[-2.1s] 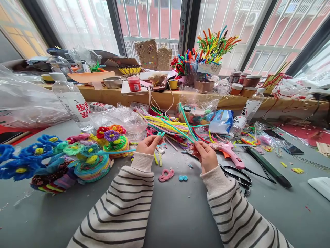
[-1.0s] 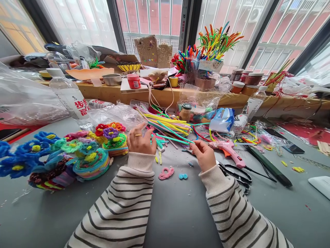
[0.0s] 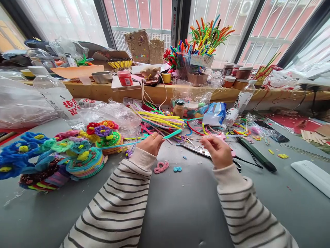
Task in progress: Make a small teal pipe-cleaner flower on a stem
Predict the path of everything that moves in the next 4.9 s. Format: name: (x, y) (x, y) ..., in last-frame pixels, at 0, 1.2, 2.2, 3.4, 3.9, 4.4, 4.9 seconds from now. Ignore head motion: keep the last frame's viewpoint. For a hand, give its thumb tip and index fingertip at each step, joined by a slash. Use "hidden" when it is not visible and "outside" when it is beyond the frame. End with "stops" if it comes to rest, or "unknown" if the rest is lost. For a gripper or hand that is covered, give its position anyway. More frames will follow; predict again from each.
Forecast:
large black-handled scissors: (206, 154) (223, 162) (190, 160) (192, 150) (193, 151) (193, 152) (193, 147)
teal pipe cleaner: (170, 136) (162, 127) (161, 126) (171, 134) stops
left hand: (164, 141)/(161, 142) (155, 133)/(155, 129) (156, 133)/(158, 141) (167, 142)/(167, 141) (166, 143)/(168, 143) (163, 141)/(166, 142) (163, 141)/(167, 142)
right hand: (204, 142)/(201, 143) (230, 171)/(230, 175) (220, 179)/(198, 180) (222, 165)/(201, 173) (227, 169)/(198, 172) (216, 171)/(197, 173) (219, 162)/(201, 172)

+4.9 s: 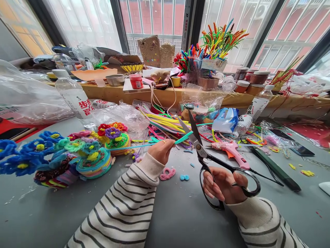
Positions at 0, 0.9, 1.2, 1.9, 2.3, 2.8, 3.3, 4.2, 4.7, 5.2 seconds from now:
large black-handled scissors: (204, 156) (202, 155) (200, 158) (204, 158) (216, 158) (239, 180) (251, 186) stops
teal pipe cleaner: (183, 139) (187, 142) (184, 142) (187, 144) (176, 130) (157, 130) (166, 140) (194, 135) (190, 133) (200, 138)
cut half of teal pipe cleaner: hidden hidden hidden hidden hidden hidden hidden (146, 127) (163, 138) (173, 138)
left hand: (171, 146)/(174, 147) (175, 152)/(179, 153) (171, 147)/(176, 147) (173, 147)/(177, 148) (170, 141)/(173, 142) (169, 135)/(168, 134) (175, 142)/(171, 142) (154, 127)/(156, 128) (168, 135)/(171, 139) (165, 138)/(167, 129)
right hand: (234, 175)/(212, 184) (236, 174)/(205, 181) (237, 186)/(196, 178) (213, 171)/(209, 181) (216, 176)/(214, 174) (250, 197)/(246, 187) (192, 158)/(190, 155) (192, 145)/(194, 148) stops

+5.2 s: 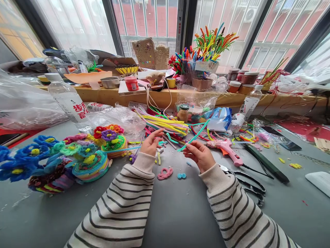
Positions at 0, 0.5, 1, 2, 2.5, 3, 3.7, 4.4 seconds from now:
teal pipe cleaner: (195, 137) (197, 141) (191, 144) (180, 148) (180, 148) (178, 146) stops
cut half of teal pipe cleaner: (169, 138) (166, 163) (165, 164) (165, 163) (165, 163) (166, 161) stops
left hand: (161, 138)/(164, 130) (178, 148)/(176, 152) (177, 146)/(174, 151) (176, 147)/(176, 140) (175, 146)/(174, 145) (173, 145)/(171, 143) (170, 142)/(169, 141) (172, 143)/(171, 144)
right hand: (187, 145)/(188, 145) (185, 148)/(184, 146) (200, 137)/(197, 139) (185, 148)/(185, 149) (185, 148)/(183, 142) (183, 152)/(180, 141) (185, 149)/(182, 144) (184, 147)/(185, 147)

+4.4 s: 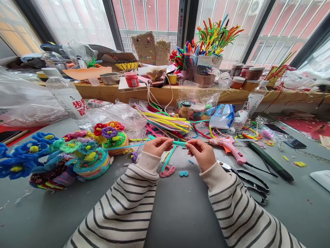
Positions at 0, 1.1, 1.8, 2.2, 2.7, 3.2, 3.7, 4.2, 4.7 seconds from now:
teal pipe cleaner: (179, 144) (180, 145) (169, 151) (172, 151) (167, 147) (161, 143) stops
cut half of teal pipe cleaner: (168, 158) hidden (172, 145) (181, 146) (192, 140) (191, 141) (186, 148) (181, 146) (180, 147)
left hand: (174, 140)/(173, 141) (180, 151)/(185, 142) (168, 155)/(166, 155) (178, 156)/(177, 157) (179, 145)/(180, 151) (174, 141)/(172, 143) (173, 139)/(171, 144) (175, 142)/(173, 141) (175, 141)/(173, 143)
right hand: (186, 145)/(187, 145) (184, 148)/(181, 148) (185, 148)/(182, 149) (182, 148)/(181, 149) (196, 138)/(198, 140) (196, 139)/(197, 140) (194, 138)/(192, 139) (185, 145)/(185, 147) (185, 146)/(183, 144)

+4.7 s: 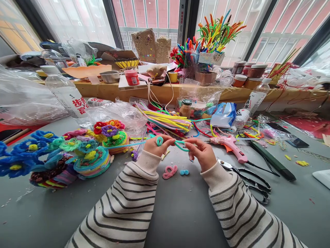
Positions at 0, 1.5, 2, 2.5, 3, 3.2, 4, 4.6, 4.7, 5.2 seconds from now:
teal pipe cleaner: (159, 141) (162, 135) (179, 144) (184, 147) (184, 146) (182, 150) (160, 130) (155, 126) (157, 127) (160, 132)
cut half of teal pipe cleaner: (181, 145) (181, 142) (177, 155) (180, 157) (178, 159) (179, 161) hidden hidden hidden hidden
folded teal pipe cleaner piece: hidden hidden hidden hidden hidden (157, 139) (162, 139) (170, 136) (174, 139) (184, 144)
left hand: (176, 140)/(173, 142) (168, 132)/(169, 138) (181, 150)/(180, 146) (184, 152)/(182, 146) (185, 154)/(185, 151) (187, 155)/(186, 155) (160, 143)/(160, 131) (164, 132)/(159, 124) (166, 133)/(161, 126) (173, 139)/(166, 132)
right hand: (186, 144)/(184, 143) (191, 141)/(189, 139) (185, 148)/(187, 142) (186, 147)/(185, 146) (187, 148)/(184, 140) (187, 149)/(181, 145) (188, 145)/(188, 137) (182, 148)/(183, 138) (181, 149)/(181, 142) (194, 141)/(191, 143)

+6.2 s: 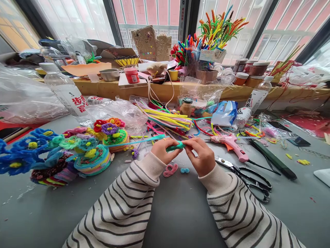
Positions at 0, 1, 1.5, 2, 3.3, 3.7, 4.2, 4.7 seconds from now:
teal pipe cleaner: (175, 147) (170, 137) (158, 132) (159, 131) (164, 136) (164, 138) (170, 141) (164, 137)
left hand: (183, 149)/(181, 149) (176, 140)/(176, 138) (156, 138)/(156, 135) (155, 138)/(157, 133) (172, 145)/(167, 139) (170, 148)/(166, 141) (177, 151)/(174, 145) (166, 141)/(165, 140)
right hand: (188, 146)/(180, 142) (183, 151)/(181, 133) (184, 150)/(183, 136) (183, 151)/(181, 139) (182, 151)/(185, 158) (188, 155)/(191, 162) (179, 153)/(177, 157) (186, 151)/(183, 151)

